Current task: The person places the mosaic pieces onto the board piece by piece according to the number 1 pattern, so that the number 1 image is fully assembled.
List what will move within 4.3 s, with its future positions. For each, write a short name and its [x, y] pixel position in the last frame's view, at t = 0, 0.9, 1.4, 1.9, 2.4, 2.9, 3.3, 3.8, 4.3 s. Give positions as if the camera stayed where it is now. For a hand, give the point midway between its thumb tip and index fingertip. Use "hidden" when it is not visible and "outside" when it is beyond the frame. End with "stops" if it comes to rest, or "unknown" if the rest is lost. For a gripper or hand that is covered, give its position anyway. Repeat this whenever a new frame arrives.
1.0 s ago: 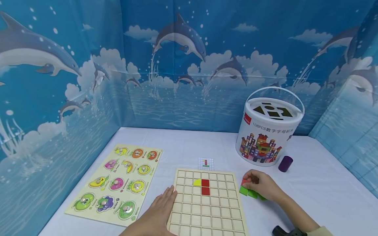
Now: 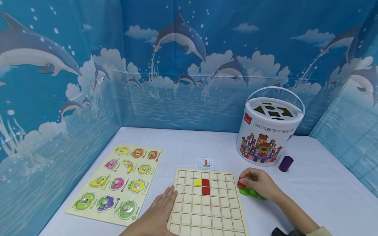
red square tile: [242, 184] [227, 189] [217, 192] [209, 194] [206, 198] stops
right hand: [245, 179] [231, 184] [221, 187] [212, 189] [209, 194] [209, 195] stops

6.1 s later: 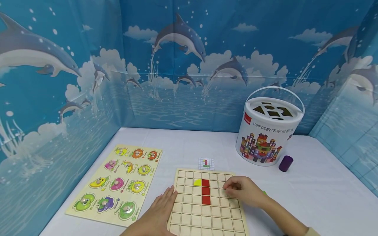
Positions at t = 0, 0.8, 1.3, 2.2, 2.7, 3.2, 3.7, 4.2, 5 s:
green square tile: [265, 193] [265, 193] [265, 193] [263, 196] [266, 195] [264, 194] [260, 194] [252, 194] [235, 196]
right hand: [230, 190] [250, 184] [260, 185] [268, 196] [269, 195] [268, 192] [265, 192] [257, 193] [242, 195]

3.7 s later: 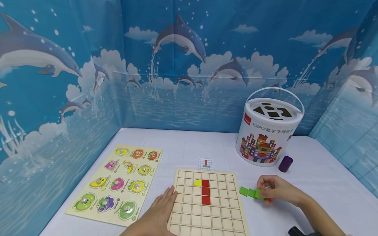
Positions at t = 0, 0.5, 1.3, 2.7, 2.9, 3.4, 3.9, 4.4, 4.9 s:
green square tile: [259, 194] [251, 195] [235, 196] [201, 200] [198, 204] [196, 208] stops
right hand: [264, 192] [257, 193] [242, 195] [207, 199] [204, 203] [201, 207] stops

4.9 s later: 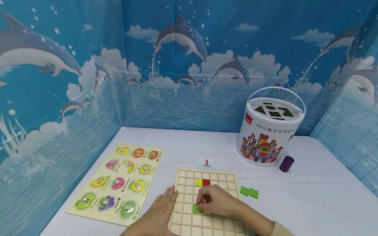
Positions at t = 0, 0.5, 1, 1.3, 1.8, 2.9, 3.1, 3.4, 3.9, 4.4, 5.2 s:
right hand: [203, 207] [211, 203] [223, 197] [231, 194] [244, 188] [256, 187] [255, 189] [255, 191] [255, 191] [256, 190] [251, 191]

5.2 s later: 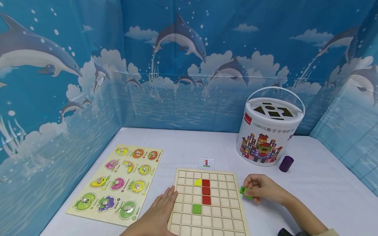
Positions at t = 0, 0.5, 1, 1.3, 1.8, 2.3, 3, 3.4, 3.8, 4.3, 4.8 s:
green square tile: [247, 194] [240, 195] [230, 196] [224, 198] [216, 200] [210, 206] [206, 210] stops
right hand: [250, 191] [242, 193] [232, 194] [226, 195] [218, 198] [212, 205] [209, 208] [209, 209] [209, 209] [211, 210] [215, 207]

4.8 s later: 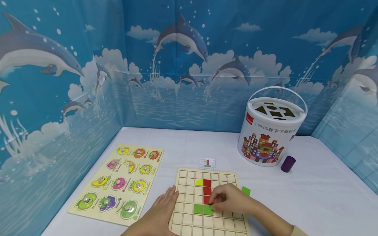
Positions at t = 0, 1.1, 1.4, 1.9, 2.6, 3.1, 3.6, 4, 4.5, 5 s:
right hand: [216, 207] [234, 198] [240, 193] [250, 186] [250, 190] [250, 191] [251, 191] [250, 189] [249, 189] [244, 193]

